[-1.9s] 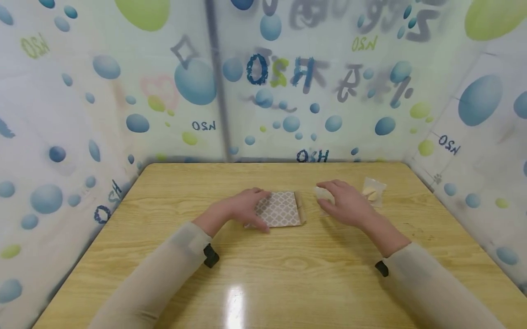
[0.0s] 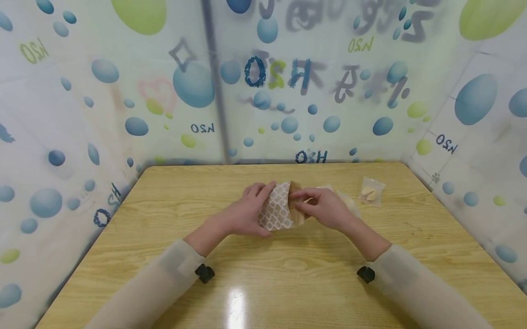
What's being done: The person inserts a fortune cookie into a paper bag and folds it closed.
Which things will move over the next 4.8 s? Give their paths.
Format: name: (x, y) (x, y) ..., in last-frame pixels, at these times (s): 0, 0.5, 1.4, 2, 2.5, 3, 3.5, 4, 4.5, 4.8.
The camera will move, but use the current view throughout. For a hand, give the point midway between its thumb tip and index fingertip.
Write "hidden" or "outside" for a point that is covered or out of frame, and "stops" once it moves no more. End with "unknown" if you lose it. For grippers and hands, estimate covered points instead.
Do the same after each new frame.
wrapped fortune cookie: (350, 203) (350, 203) (350, 203) (350, 203) (350, 203) (350, 203) (349, 207) (352, 202) (329, 197) (315, 195)
left hand: (270, 208) (265, 205) (268, 206) (263, 201) (262, 205) stops
right hand: (289, 202) (289, 201) (283, 209) (285, 204) (296, 200) (343, 191) (339, 207) (342, 199) (325, 193) (313, 193)

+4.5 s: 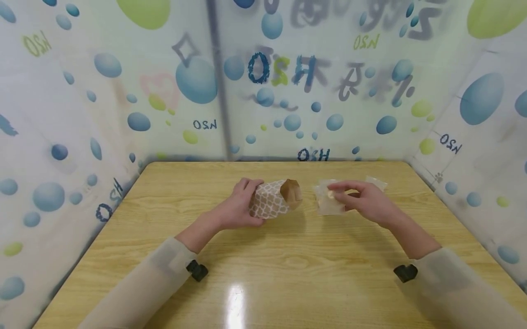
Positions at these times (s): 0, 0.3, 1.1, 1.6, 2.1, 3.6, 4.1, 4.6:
wrapped fortune cookie: (332, 196) (318, 193) (305, 198) (300, 198) (294, 197) hidden hidden hidden
wrapped fortune cookie: (375, 185) (375, 185) (375, 185) (375, 185) (375, 185) (375, 185) (372, 196) (359, 198)
right hand: (327, 192) (316, 191) (299, 195) (296, 193) (297, 196) (367, 183) (363, 193) (351, 192)

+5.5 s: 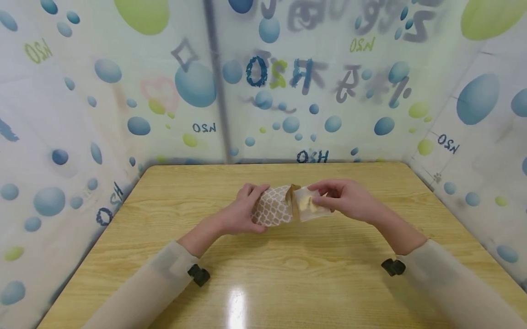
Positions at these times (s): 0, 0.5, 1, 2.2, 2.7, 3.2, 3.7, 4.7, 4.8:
wrapped fortune cookie: (311, 204) (305, 204) (300, 205) (295, 203) (296, 204) hidden hidden hidden hidden
right hand: (307, 195) (302, 197) (295, 200) (297, 197) (293, 200) (300, 197) (322, 193) (316, 204) (317, 199)

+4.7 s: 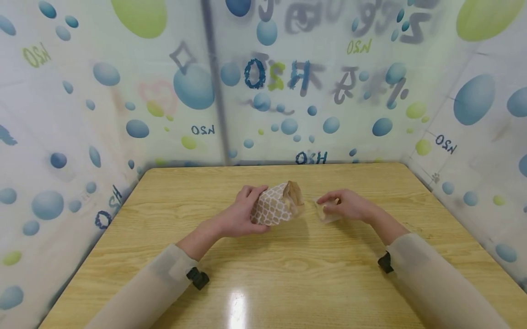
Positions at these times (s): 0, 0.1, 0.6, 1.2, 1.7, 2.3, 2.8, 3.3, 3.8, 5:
patterned paper bag: (276, 204) (276, 204) (276, 205) (276, 208) (277, 208) (277, 205) (277, 206) (278, 207) (280, 207) (284, 196)
wrapped fortune cookie: (327, 210) (328, 206) (324, 193) (305, 205) (299, 202) (296, 197) (296, 200) (294, 203) hidden hidden
right hand: (316, 205) (316, 200) (318, 188) (303, 196) (296, 195) (298, 190) (299, 194) (294, 199) (290, 202) (291, 191)

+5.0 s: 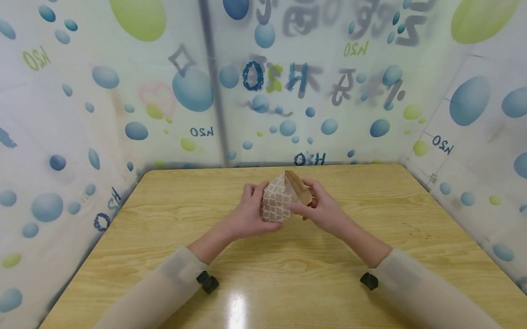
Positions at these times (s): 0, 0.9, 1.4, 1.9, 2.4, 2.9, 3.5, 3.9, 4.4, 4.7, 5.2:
patterned paper bag: (282, 197) (285, 212) (285, 218) (284, 215) (284, 216) (284, 216) (283, 218) (284, 218) (284, 220) (283, 220) (283, 227)
right hand: (290, 191) (290, 198) (293, 202) (292, 199) (291, 206) (288, 203) (293, 200) (291, 202) (291, 202) (290, 200) (293, 205)

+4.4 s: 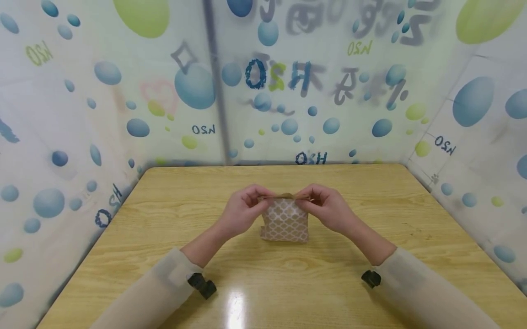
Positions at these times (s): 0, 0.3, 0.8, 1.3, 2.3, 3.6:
patterned paper bag: (285, 218) (285, 219) (284, 225) stops

